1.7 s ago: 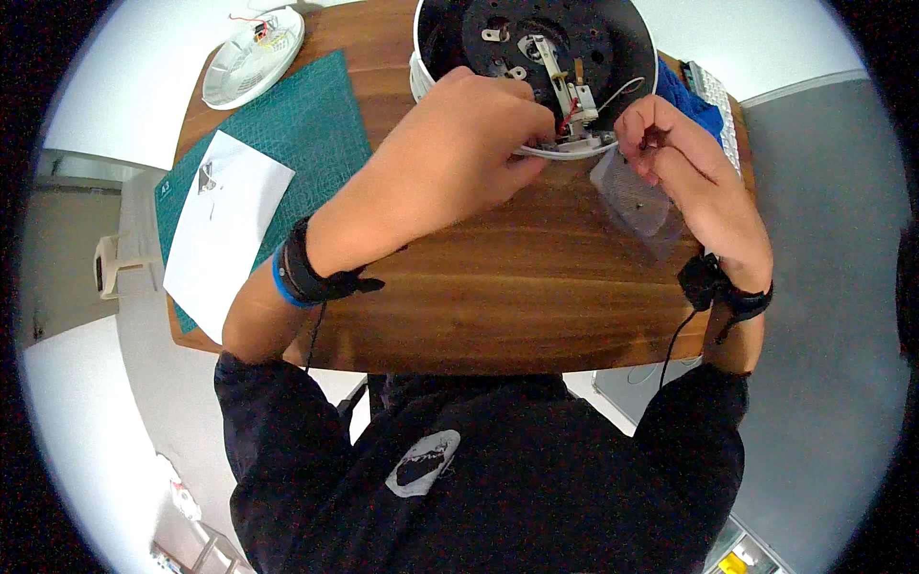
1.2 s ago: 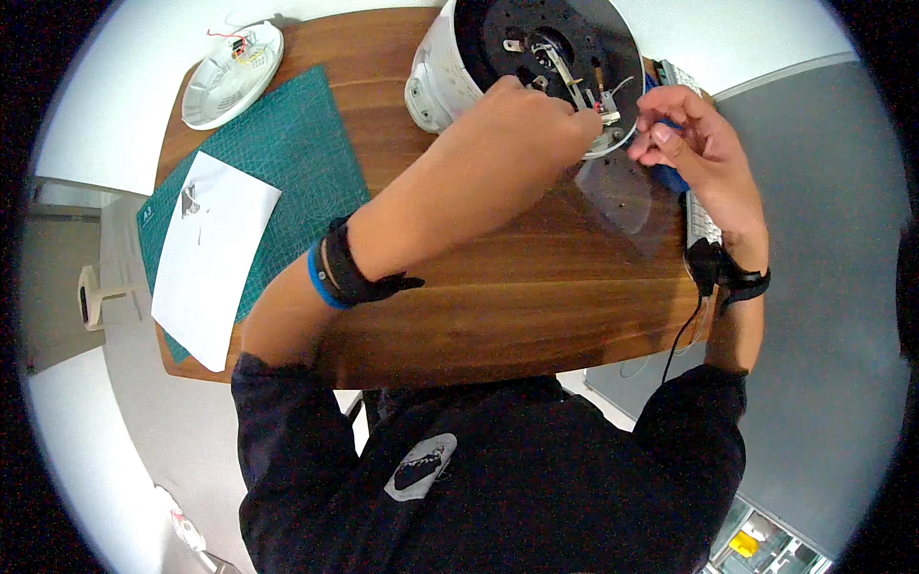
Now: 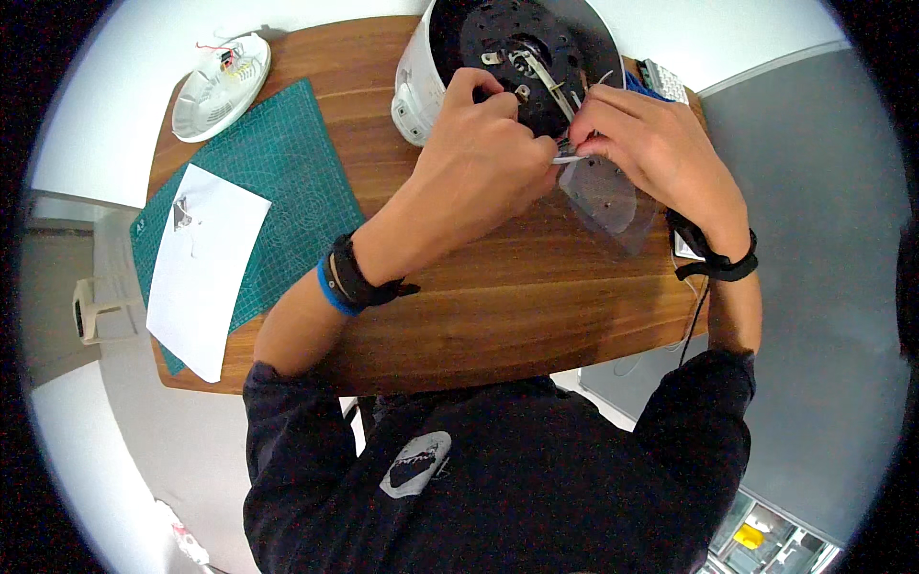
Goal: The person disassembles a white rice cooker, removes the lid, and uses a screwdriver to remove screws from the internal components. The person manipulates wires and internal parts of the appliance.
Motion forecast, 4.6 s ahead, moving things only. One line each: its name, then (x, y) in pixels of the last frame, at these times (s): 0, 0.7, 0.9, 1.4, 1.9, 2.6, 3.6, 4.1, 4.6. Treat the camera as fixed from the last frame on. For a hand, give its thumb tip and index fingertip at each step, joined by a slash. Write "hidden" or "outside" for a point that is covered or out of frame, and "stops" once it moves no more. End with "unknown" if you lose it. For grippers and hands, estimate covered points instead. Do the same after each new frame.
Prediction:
left hand: (541, 172)/(524, 164) (546, 169)/(533, 148) (542, 171)/(536, 150) (544, 171)/(539, 156) stops

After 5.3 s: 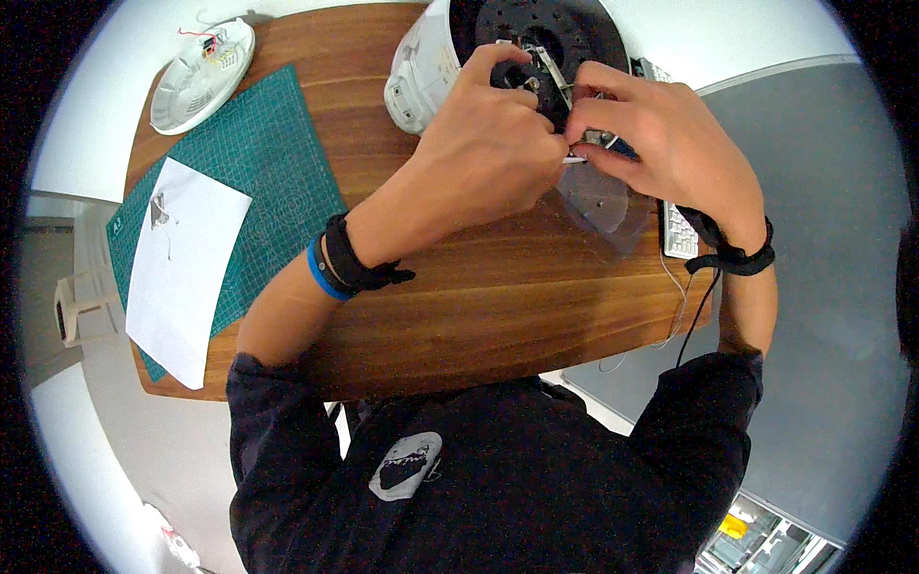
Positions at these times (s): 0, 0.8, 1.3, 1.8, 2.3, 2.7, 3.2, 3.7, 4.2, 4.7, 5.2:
white rice cooker body: (511, 66) (513, 62) (512, 61) (512, 62) (513, 62) (511, 61) (509, 60) (513, 60) (524, 60) (499, 48) (520, 63)
red and white screwdriver: hidden hidden hidden hidden hidden hidden hidden hidden hidden (604, 103) (623, 73)
left hand: (542, 165)/(531, 156) (546, 163)/(530, 156) (549, 164)/(530, 155) (549, 164)/(529, 155) (544, 165)/(531, 157) (548, 166)/(529, 155) (550, 166)/(530, 152) (544, 163)/(528, 151) (533, 161)/(511, 150) (493, 136)/(467, 122) (517, 166)/(495, 155)
right hand: (591, 145)/(595, 138) (600, 169)/(598, 147) (591, 167)/(586, 146) (590, 166)/(589, 146) (603, 156)/(588, 146) (594, 150)/(593, 140) (592, 146)/(593, 138) (601, 128)/(596, 111) (573, 212)/(566, 171) (597, 202)/(593, 183) (552, 106)/(535, 88)

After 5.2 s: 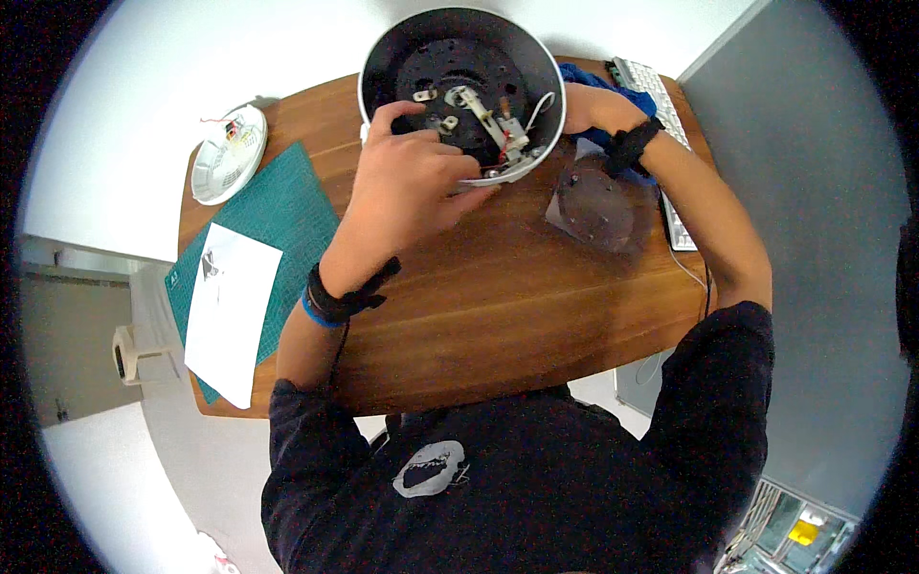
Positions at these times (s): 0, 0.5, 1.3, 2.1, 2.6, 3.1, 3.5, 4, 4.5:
red and white screwdriver: (566, 74) (578, 46) (568, 127) (555, 139) (564, 136) (586, 142) (574, 147) (594, 133) (595, 151)
left hand: (483, 187)/(462, 182) (500, 184)/(479, 182) (507, 180)/(484, 177) unknown
right hand: (532, 126)/(514, 112) (596, 61)/(590, 42) (645, 128)/(622, 92) (646, 143)/(622, 97) (638, 120)/(635, 61) (644, 117)/(648, 70) (621, 113)/(632, 63) (645, 108)/(651, 53) (640, 115)/(642, 75)

